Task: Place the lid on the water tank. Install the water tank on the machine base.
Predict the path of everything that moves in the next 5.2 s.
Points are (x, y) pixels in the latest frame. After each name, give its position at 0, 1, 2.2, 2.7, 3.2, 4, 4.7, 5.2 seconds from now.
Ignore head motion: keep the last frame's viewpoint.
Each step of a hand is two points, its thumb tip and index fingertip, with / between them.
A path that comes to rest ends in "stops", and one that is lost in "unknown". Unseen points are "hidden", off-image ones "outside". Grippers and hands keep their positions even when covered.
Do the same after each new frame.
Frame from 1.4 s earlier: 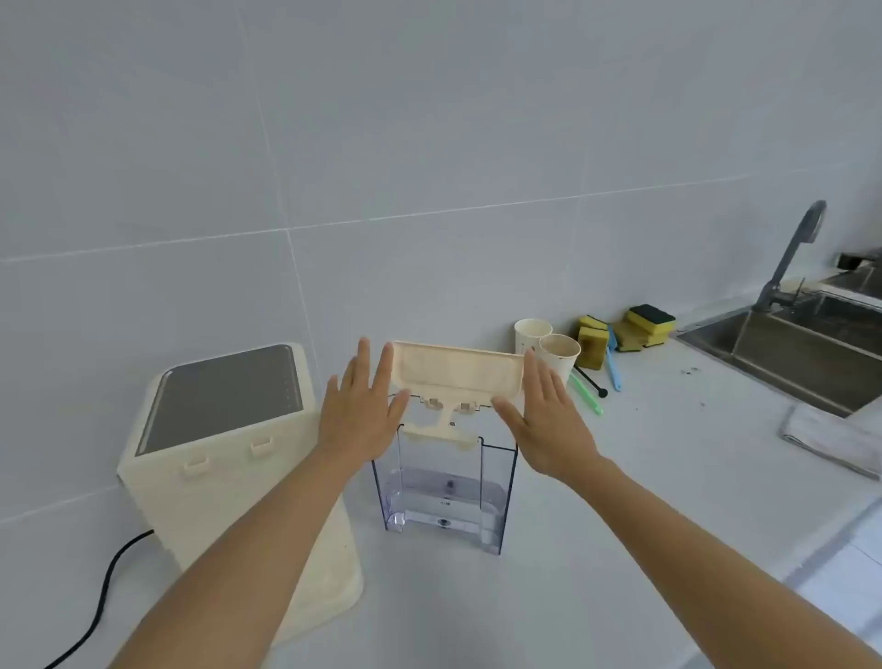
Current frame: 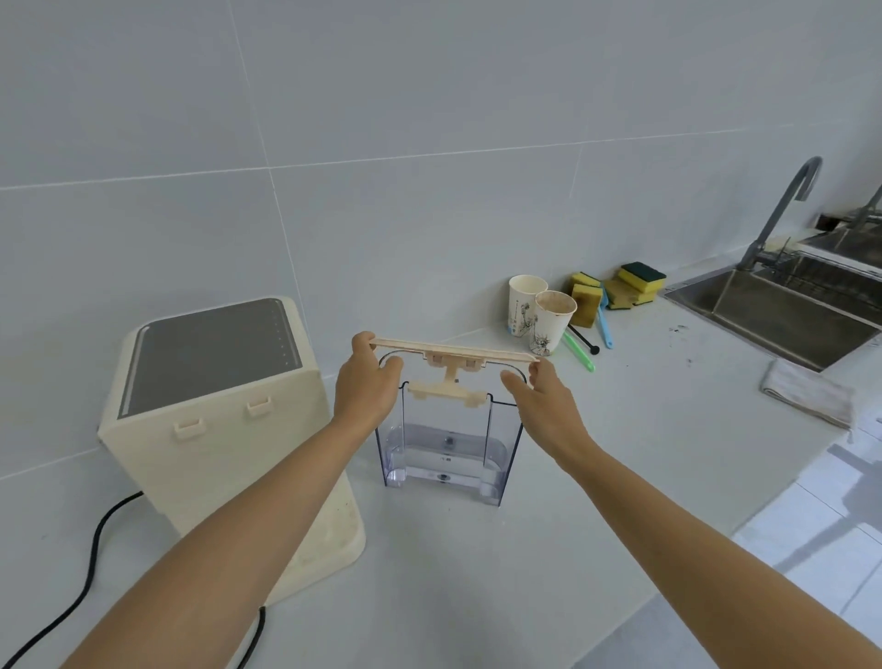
cream plastic tank lid: (452, 353) (447, 377) (481, 401) (485, 392) (486, 405) (471, 407) (488, 404) (485, 404)
clear plastic water tank: (446, 441) (449, 445) (476, 502) (479, 521) (472, 529) (480, 485) stops
left hand: (394, 354)/(375, 332) (411, 392)/(359, 398) (471, 370)/(464, 362) (528, 436)/(489, 391) (505, 472)/(480, 432) (440, 442)/(423, 377) (450, 479)/(412, 409) (449, 489)/(411, 428)
right hand: (506, 366)/(521, 356) (502, 355)/(523, 351) (489, 419)/(530, 446) (456, 362)/(454, 338) (442, 367)/(450, 377) (530, 406)/(509, 385) (521, 472)/(555, 387) (514, 500)/(531, 453)

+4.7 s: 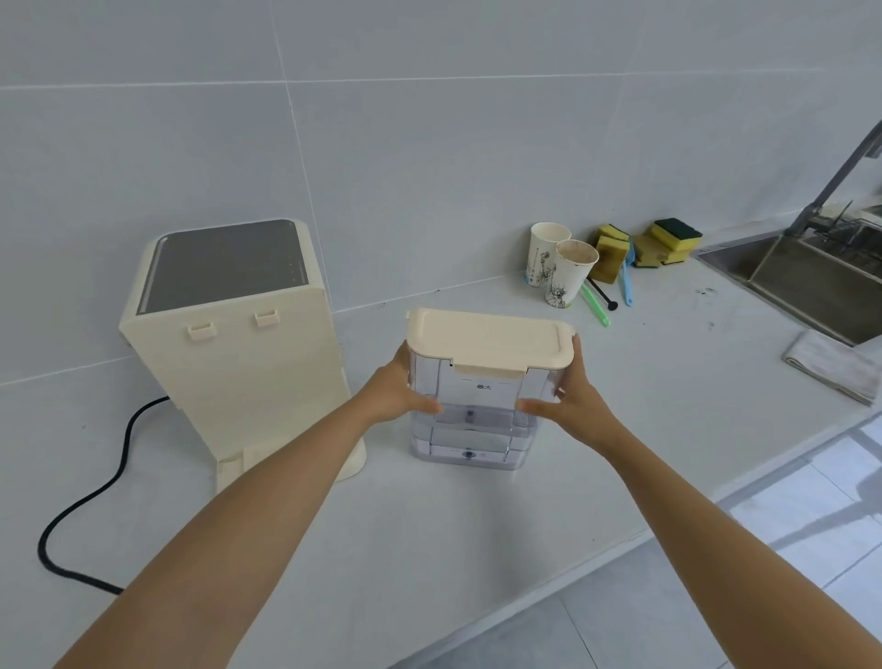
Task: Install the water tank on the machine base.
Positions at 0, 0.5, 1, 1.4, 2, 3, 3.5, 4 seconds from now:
cream plastic tank lid: (489, 339) (488, 341) (324, 326) (304, 301) (229, 291) (248, 325) stops
clear plastic water tank: (478, 414) (476, 417) (344, 410) (327, 400) (256, 396) (264, 413) stops
left hand: (446, 406)/(416, 339) (444, 416)/(414, 358) (308, 441)/(273, 408) (275, 431)/(247, 403) (200, 421)/(175, 378) (212, 443)/(204, 392) (215, 447)/(209, 398) (217, 444)/(197, 398)
right hand: (514, 404)/(559, 328) (506, 432)/(529, 393) (388, 418)/(398, 364) (371, 409)/(385, 359) (302, 406)/(308, 362) (303, 420)/(327, 366) (307, 423)/(329, 379) (306, 417)/(330, 380)

